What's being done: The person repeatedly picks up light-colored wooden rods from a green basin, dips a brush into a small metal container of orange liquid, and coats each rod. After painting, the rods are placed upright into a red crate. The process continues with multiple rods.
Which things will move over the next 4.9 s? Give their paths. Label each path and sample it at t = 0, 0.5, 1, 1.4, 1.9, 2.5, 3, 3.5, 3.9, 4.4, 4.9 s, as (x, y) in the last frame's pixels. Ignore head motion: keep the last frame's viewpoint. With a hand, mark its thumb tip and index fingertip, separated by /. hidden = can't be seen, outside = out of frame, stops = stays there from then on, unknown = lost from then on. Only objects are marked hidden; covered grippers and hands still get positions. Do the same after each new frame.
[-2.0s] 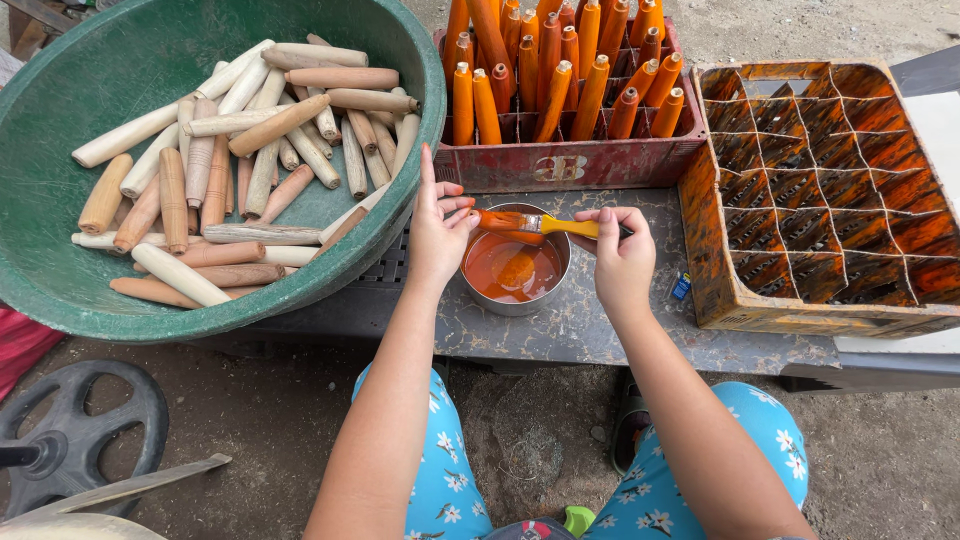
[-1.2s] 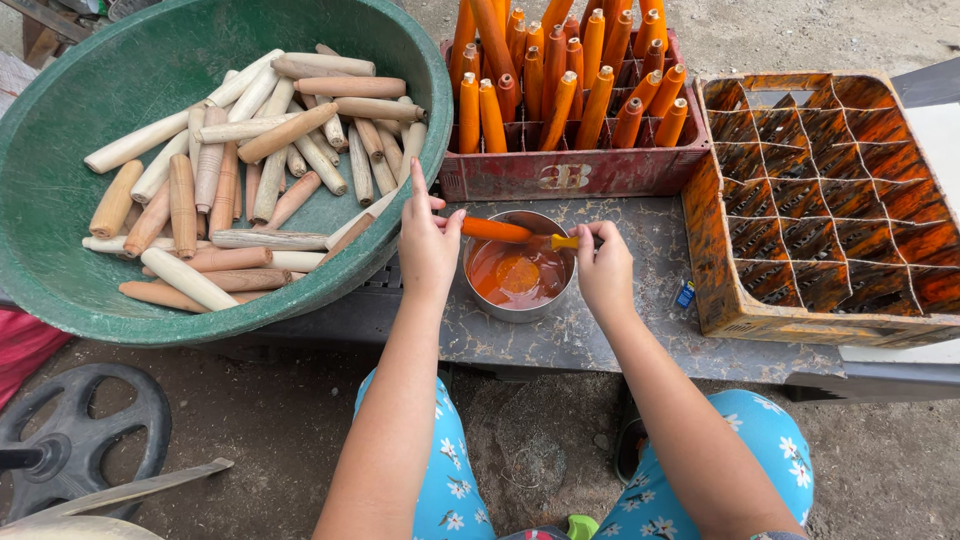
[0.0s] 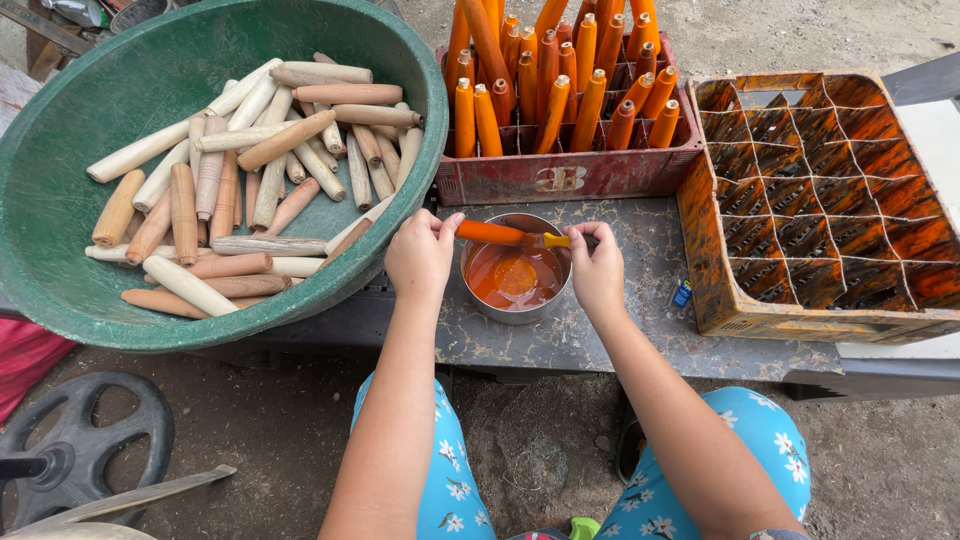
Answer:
yellow-handled paintbrush: (554, 240) (559, 237) (553, 244) (564, 245) (572, 246) (560, 249) (570, 229) (565, 244) (558, 261) (566, 256) (571, 260)
orange painted wooden rod: (486, 233) (490, 234) (491, 232) (482, 233) (477, 229) (470, 251) (487, 246) (495, 249) (495, 248) (452, 224) (450, 231)
left hand: (460, 216)/(438, 236) (460, 215)/(439, 244) (460, 225)/(447, 229) (458, 213)/(449, 206) (443, 203)/(437, 198) (442, 223)/(459, 211) (470, 220)/(487, 210) (457, 216)/(466, 206) (459, 217)/(463, 207) (416, 206)/(427, 192) (425, 204)/(440, 196)
right hand: (572, 229)/(572, 231) (586, 227)/(586, 228) (561, 241)/(568, 239) (576, 237)/(582, 236) (580, 239)/(588, 238) (595, 231)/(590, 234) (620, 215)/(611, 218) (603, 225)/(597, 229) (574, 245)/(578, 245) (576, 247)/(582, 246) (577, 251)/(583, 251)

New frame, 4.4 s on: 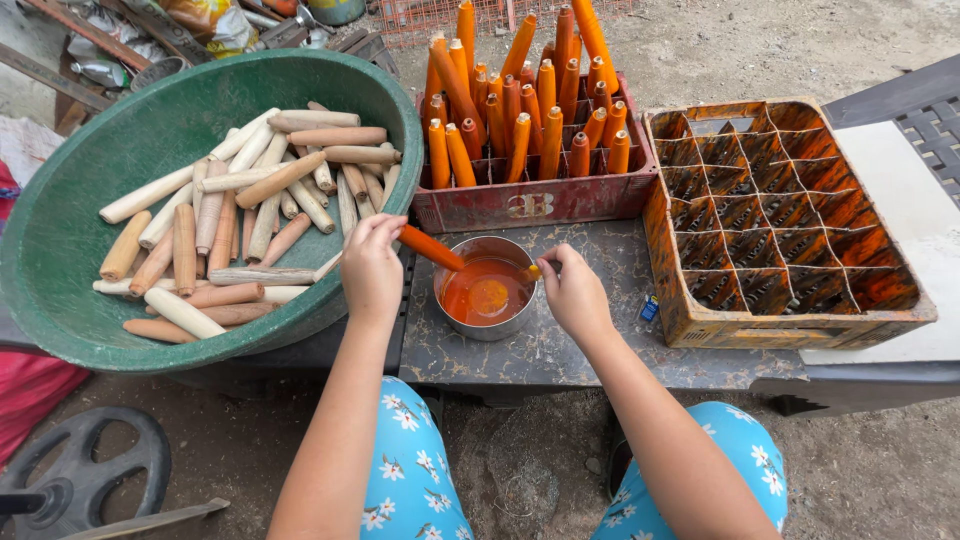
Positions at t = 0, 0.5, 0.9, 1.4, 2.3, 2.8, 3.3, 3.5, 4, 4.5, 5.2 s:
orange painted wooden rod: (429, 247) (426, 253) (516, 86) (614, 6) (622, 100) (620, 101) (620, 101) (620, 101) (625, 98) (629, 61) (608, 65)
left hand: (392, 232)/(401, 218) (398, 228)/(411, 221) (494, 32)/(507, 23) outside (617, 70)/(632, 64) (526, 42)/(536, 18) (480, 104)/(482, 95) (604, 79)/(605, 70) (627, 57)/(625, 55) (628, 11)/(626, 9) (600, 16)/(601, 14)
right hand: (540, 262)/(547, 261) (540, 265)/(547, 266) (527, 276)/(533, 273) (525, 282)/(532, 279) (527, 297)/(528, 273) (529, 271)/(536, 267) (518, 283)/(525, 280) (508, 284)/(516, 281) (518, 277)/(517, 255) (542, 244)/(544, 232) (540, 251)/(540, 231)

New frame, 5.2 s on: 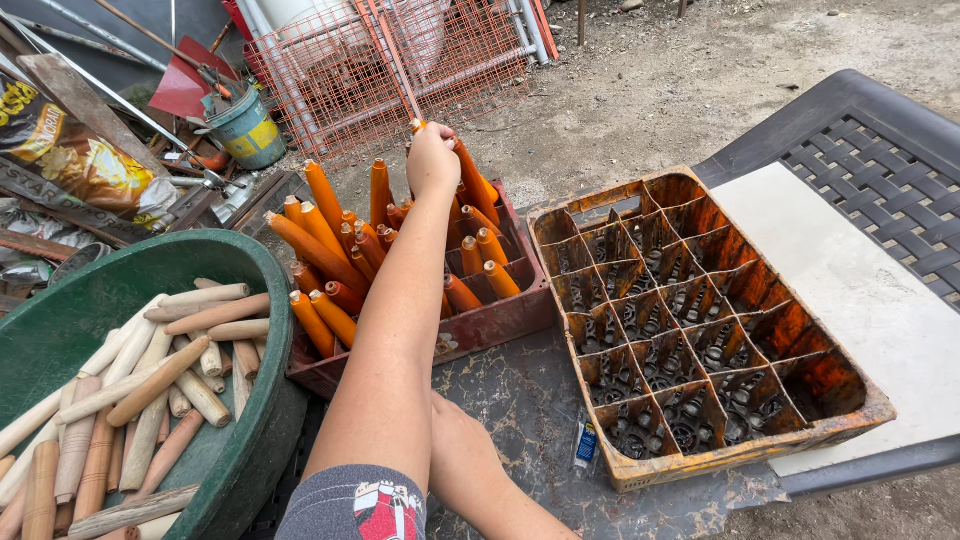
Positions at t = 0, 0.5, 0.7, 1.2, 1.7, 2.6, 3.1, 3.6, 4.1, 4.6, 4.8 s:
yellow-handled paintbrush: hidden hidden hidden (396, 446) (413, 422) (399, 444) (399, 447) (419, 413) (434, 423) (403, 445) (397, 436)
pale wooden rod: (105, 397) (105, 397) (105, 397) (105, 397) (138, 381) (12, 457) (274, 507) (322, 464) (311, 471) (297, 483) (295, 480)
left hand: (448, 141)/(449, 137) (410, 149)/(418, 137) (275, 233)/(290, 223) (183, 430)/(178, 426) (135, 387)/(142, 381) outside (308, 464)/(283, 451) (316, 429)/(313, 412) (301, 435)/(297, 419) stops
right hand: (402, 440)/(405, 407) (393, 426)/(403, 421) (392, 434)/(399, 427) (408, 444)/(414, 432) (434, 423)/(436, 420) (408, 455)/(409, 444) (407, 455)/(408, 442) (463, 389)/(458, 393) (452, 394)/(458, 397) (409, 431)/(418, 426) (420, 414)/(422, 413)

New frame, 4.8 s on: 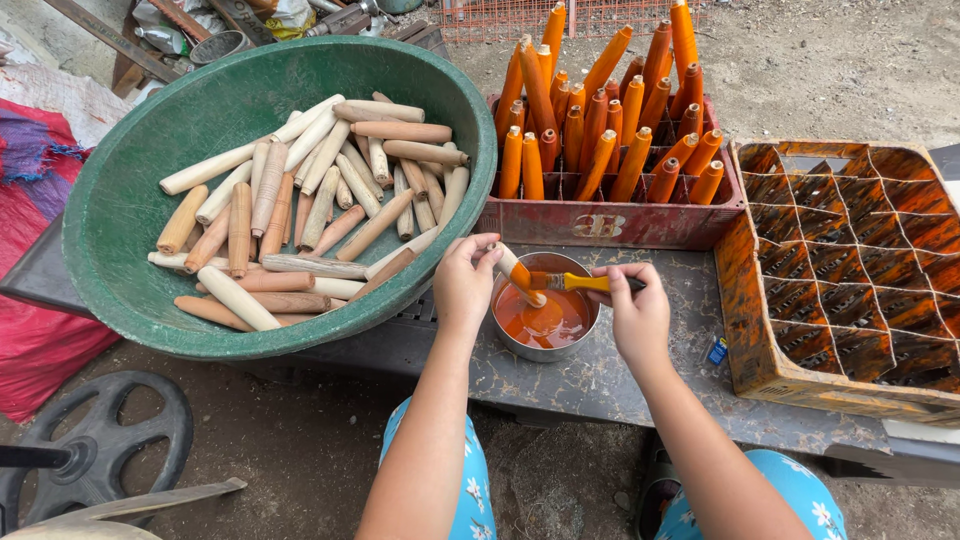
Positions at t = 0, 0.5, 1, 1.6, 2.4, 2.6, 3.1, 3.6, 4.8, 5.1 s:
yellow-handled paintbrush: (581, 282) (583, 279) (574, 288) (585, 296) (553, 327) (597, 296) (599, 281) (594, 278) (603, 284) (576, 302)
pale wooden rod: (519, 274) (517, 275) (522, 278) (520, 277) (497, 264) (513, 279) (534, 287) stops
left hand: (499, 252)/(497, 238) (502, 252)/(495, 242) (501, 253)/(494, 241) (497, 251)/(489, 242) (474, 246)/(473, 230) (485, 248)/(487, 231) (502, 254)/(510, 238) (519, 257)/(523, 242) (513, 257)/(506, 245) (517, 257)/(502, 257)
right hand: (614, 270)/(610, 271) (625, 265)/(620, 268) (589, 280)/(592, 281) (599, 283)/(602, 287) (567, 321)/(566, 320) (638, 270)/(630, 277) (652, 268)/(641, 274) (636, 265)/(630, 267) (629, 271)/(628, 275) (578, 301)/(585, 300)

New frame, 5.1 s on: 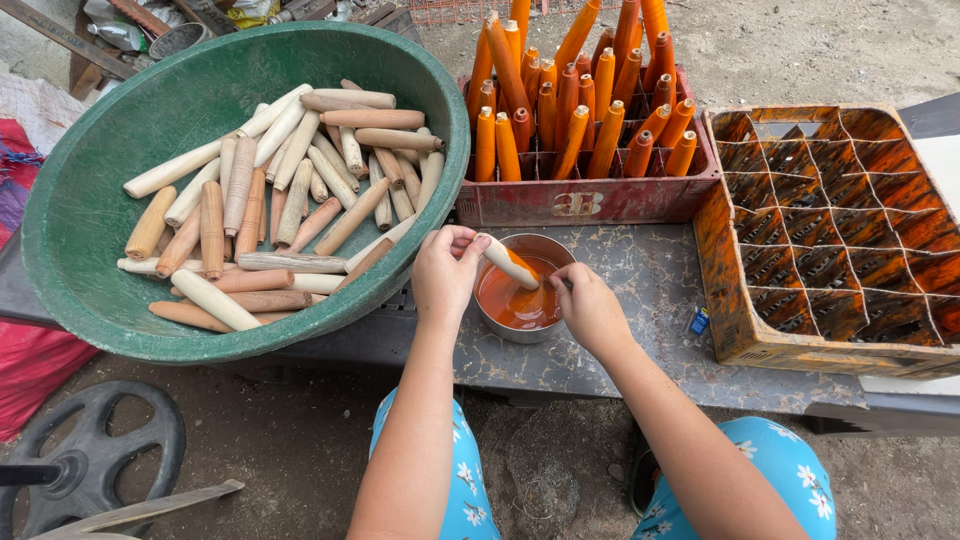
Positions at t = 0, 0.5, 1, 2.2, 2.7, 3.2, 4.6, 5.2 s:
yellow-handled paintbrush: (552, 280) (570, 248) (567, 266) (562, 264) (508, 280) (585, 252) (559, 264) (575, 256)
pale wooden rod: (509, 262) (506, 261) (499, 270) (495, 267) (472, 245) (505, 259) stops
left hand: (488, 239)/(473, 241) (486, 236)/(474, 228) (474, 239)/(465, 235) (462, 240)/(457, 234) (447, 231)/(440, 226) (470, 237)/(467, 232) (479, 242)/(476, 235) (479, 238)/(467, 245)
right hand: (553, 280)/(561, 278) (626, 239)/(617, 243) (579, 266)/(583, 265) (571, 265)/(577, 265) (523, 286)/(522, 280) (641, 230)/(632, 236) (582, 250)/(581, 253) (596, 246)/(597, 249)

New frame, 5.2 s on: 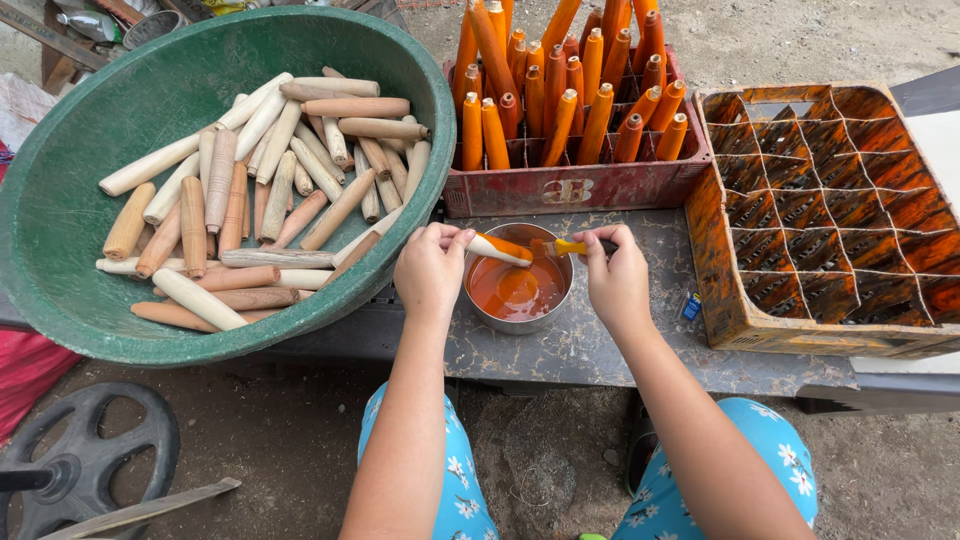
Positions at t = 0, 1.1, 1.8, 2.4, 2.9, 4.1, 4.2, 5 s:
yellow-handled paintbrush: (567, 246) (536, 249) (555, 238) (552, 232) (563, 243) (537, 239) stops
left hand: (469, 231)/(457, 239) (462, 233)/(442, 253) (469, 236)/(450, 250) (455, 237)/(448, 246) (449, 235)/(442, 239) (450, 237)/(445, 235) (450, 237)/(445, 234) (455, 235)/(449, 244)
right hand: (588, 236)/(590, 239) (562, 239)/(562, 243) (577, 229)/(577, 232) (603, 220)/(597, 223) (581, 236)/(586, 238) (587, 233)/(582, 235) (582, 229)/(579, 231) (592, 238)/(586, 239)

